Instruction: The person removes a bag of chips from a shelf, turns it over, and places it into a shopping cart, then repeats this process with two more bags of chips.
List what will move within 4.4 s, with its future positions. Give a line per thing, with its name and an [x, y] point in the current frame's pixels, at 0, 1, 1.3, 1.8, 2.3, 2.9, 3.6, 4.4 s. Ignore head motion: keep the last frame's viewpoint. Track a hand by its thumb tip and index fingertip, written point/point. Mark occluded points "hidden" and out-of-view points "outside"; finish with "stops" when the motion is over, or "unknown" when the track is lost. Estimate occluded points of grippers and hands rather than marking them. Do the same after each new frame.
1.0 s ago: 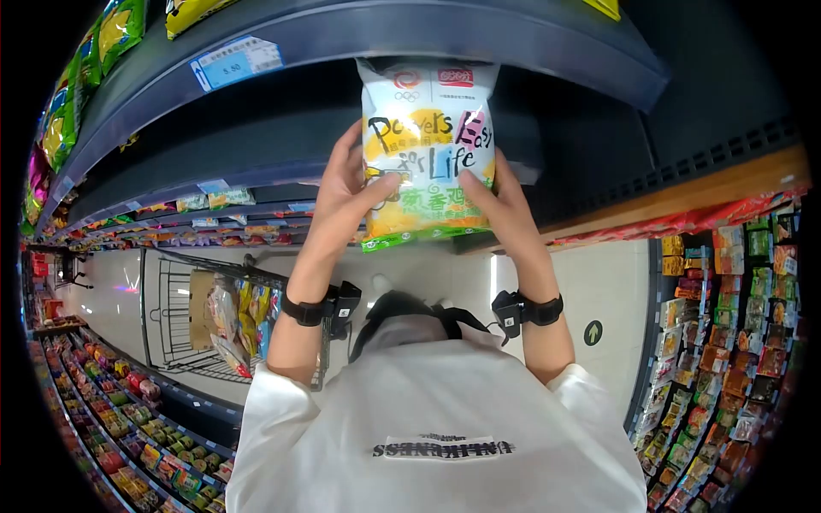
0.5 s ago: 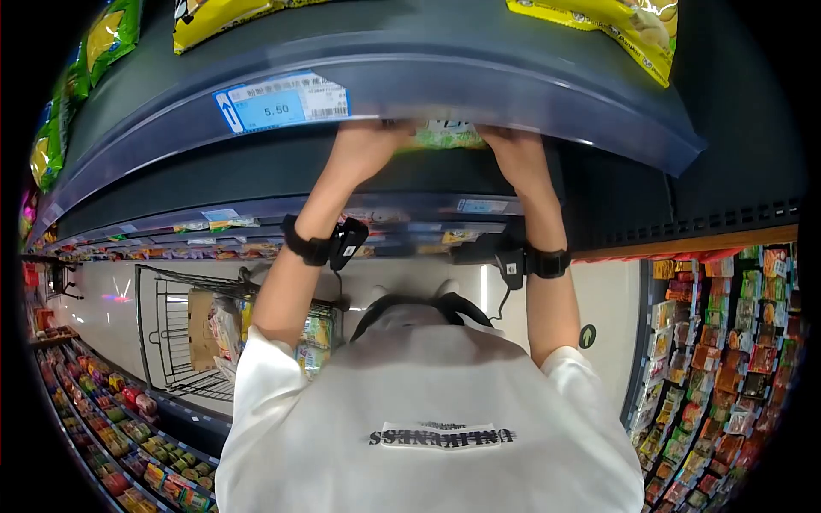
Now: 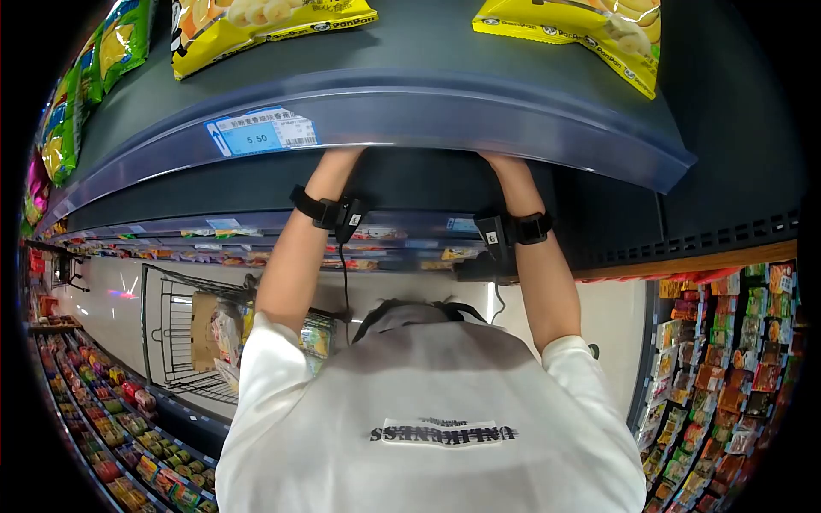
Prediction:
white and green chip bag: [425, 136] [414, 117] stops
left hand: [384, 123]/[378, 108] [358, 174]/[358, 153] [340, 192]/[343, 174] [280, 260]/[278, 248] [294, 429]/[292, 422] [283, 405]/[283, 402] [305, 378]/[309, 381] [307, 375]/[320, 385]
right hand: [460, 117]/[462, 100] [475, 424]/[447, 426] [451, 409]/[412, 410] [339, 356]/[291, 345] [306, 420]/[291, 419] [281, 401]/[285, 398] [311, 369]/[313, 366] [314, 369]/[319, 357]

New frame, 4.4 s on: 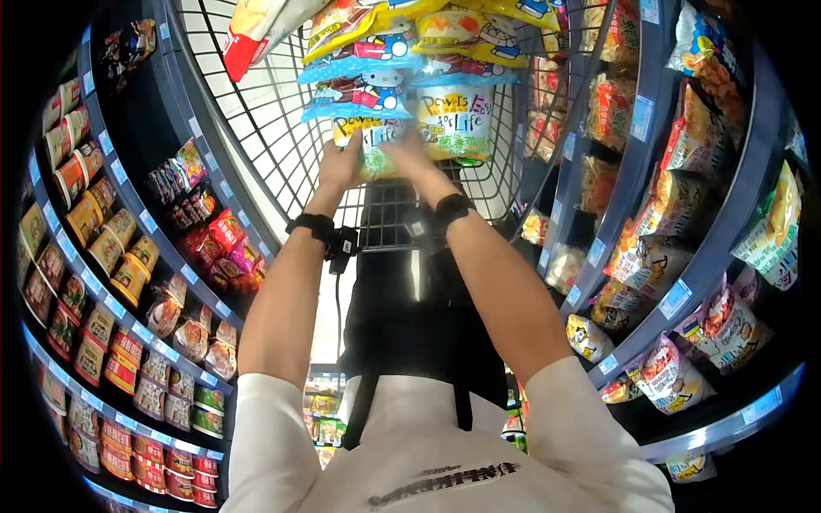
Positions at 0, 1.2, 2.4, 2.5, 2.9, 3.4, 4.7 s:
white and green chip bag: [375, 145] outside outside outside [605, 512] [615, 502] hidden
left hand: [356, 132]/[338, 145] outside outside/[588, 503] outside/[601, 497] outside/[625, 499] [618, 494]/[638, 491] [642, 462]/[650, 457]
right hand: [377, 142]/[397, 130] outside outside/[565, 504] [563, 512]/[575, 500] [590, 503]/[595, 494] [610, 495]/[614, 492] [627, 478]/[628, 481]

